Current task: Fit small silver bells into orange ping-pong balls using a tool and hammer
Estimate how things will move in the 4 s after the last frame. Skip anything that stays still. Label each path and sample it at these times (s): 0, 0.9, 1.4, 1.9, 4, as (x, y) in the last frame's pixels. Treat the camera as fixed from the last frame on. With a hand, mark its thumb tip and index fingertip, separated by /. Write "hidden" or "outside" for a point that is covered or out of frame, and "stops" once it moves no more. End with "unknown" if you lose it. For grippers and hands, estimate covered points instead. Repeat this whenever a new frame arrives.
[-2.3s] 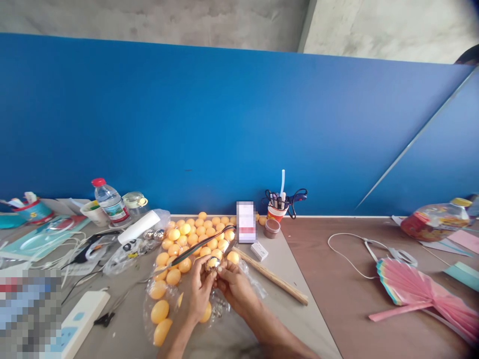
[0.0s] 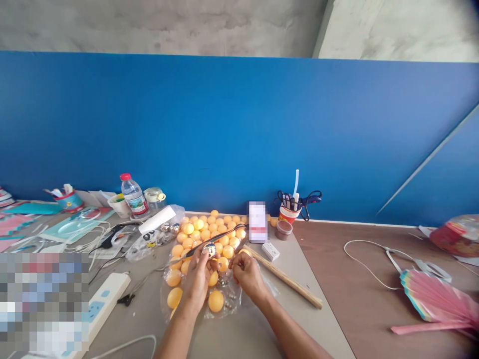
orange ping-pong ball studded with silver pieces: (210, 250) (222, 256) (223, 255) (222, 255) (214, 250)
left hand: (210, 246)/(210, 248) (222, 255)/(221, 249) (222, 256)/(219, 247) (223, 254)/(221, 249) (215, 250)/(213, 239)
right hand: (231, 267)/(233, 267) (229, 259)/(232, 263) (228, 259)/(230, 265) (229, 259)/(232, 264) (225, 281)/(226, 283)

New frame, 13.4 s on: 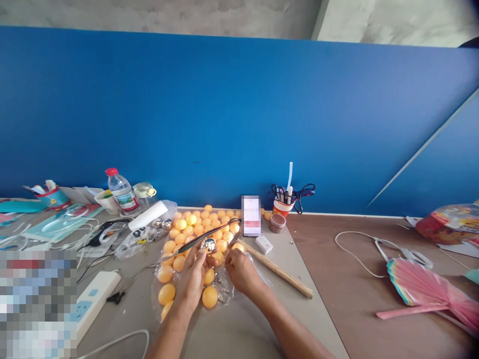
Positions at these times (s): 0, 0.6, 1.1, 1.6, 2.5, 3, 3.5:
right hand: (231, 266)/(226, 268) (223, 255)/(224, 253) (221, 255)/(225, 258) (221, 253)/(227, 260) (221, 256)/(228, 258) (220, 256)/(228, 258) (229, 248)/(235, 253)

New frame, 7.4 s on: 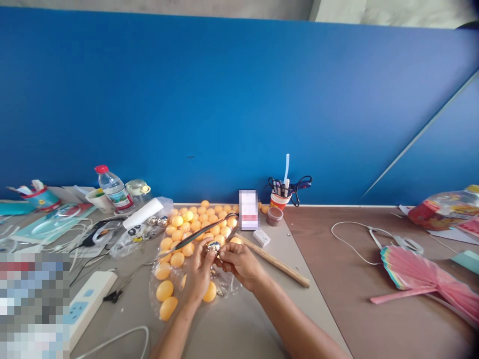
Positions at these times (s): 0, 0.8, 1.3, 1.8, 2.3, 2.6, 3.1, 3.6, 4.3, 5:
orange ping-pong ball studded with silver pieces: (213, 247) (215, 249) (214, 249) (215, 249) (209, 245) (204, 243) stops
left hand: (215, 246)/(212, 239) (213, 248)/(212, 241) (212, 249)/(212, 242) (216, 248)/(213, 241) (206, 243)/(209, 239) (202, 242)/(204, 232) (208, 245)/(201, 236) (207, 247)/(200, 237) (204, 243)/(199, 234) (206, 244)/(204, 236)
right hand: (216, 252)/(221, 256) (215, 252)/(222, 258) (214, 254)/(223, 257) (216, 252)/(225, 257) (226, 242)/(228, 249) (228, 240)/(230, 247) (229, 243)/(231, 246) (217, 267)/(214, 267) (219, 274)/(216, 279) (221, 250)/(223, 251)

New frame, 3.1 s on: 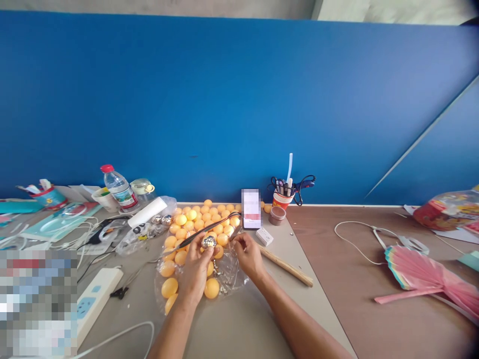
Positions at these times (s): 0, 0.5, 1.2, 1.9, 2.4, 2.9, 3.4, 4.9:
orange ping-pong ball studded with silver pieces: (209, 241) (207, 244) (206, 243) (208, 245) (217, 245) (218, 246) (219, 247) (212, 243)
left hand: (212, 244)/(205, 235) (211, 246)/(204, 236) (208, 242)/(203, 233) (210, 243)/(207, 236) (221, 247)/(216, 236) (222, 249)/(217, 237) (225, 251)/(218, 240) (212, 242)/(212, 236)
right hand: (233, 242)/(235, 245) (221, 266)/(217, 266) (223, 273)/(220, 278) (225, 249)/(227, 250) (223, 249)/(226, 250) (225, 250)/(227, 251) (224, 249)/(229, 251) (225, 249)/(225, 250)

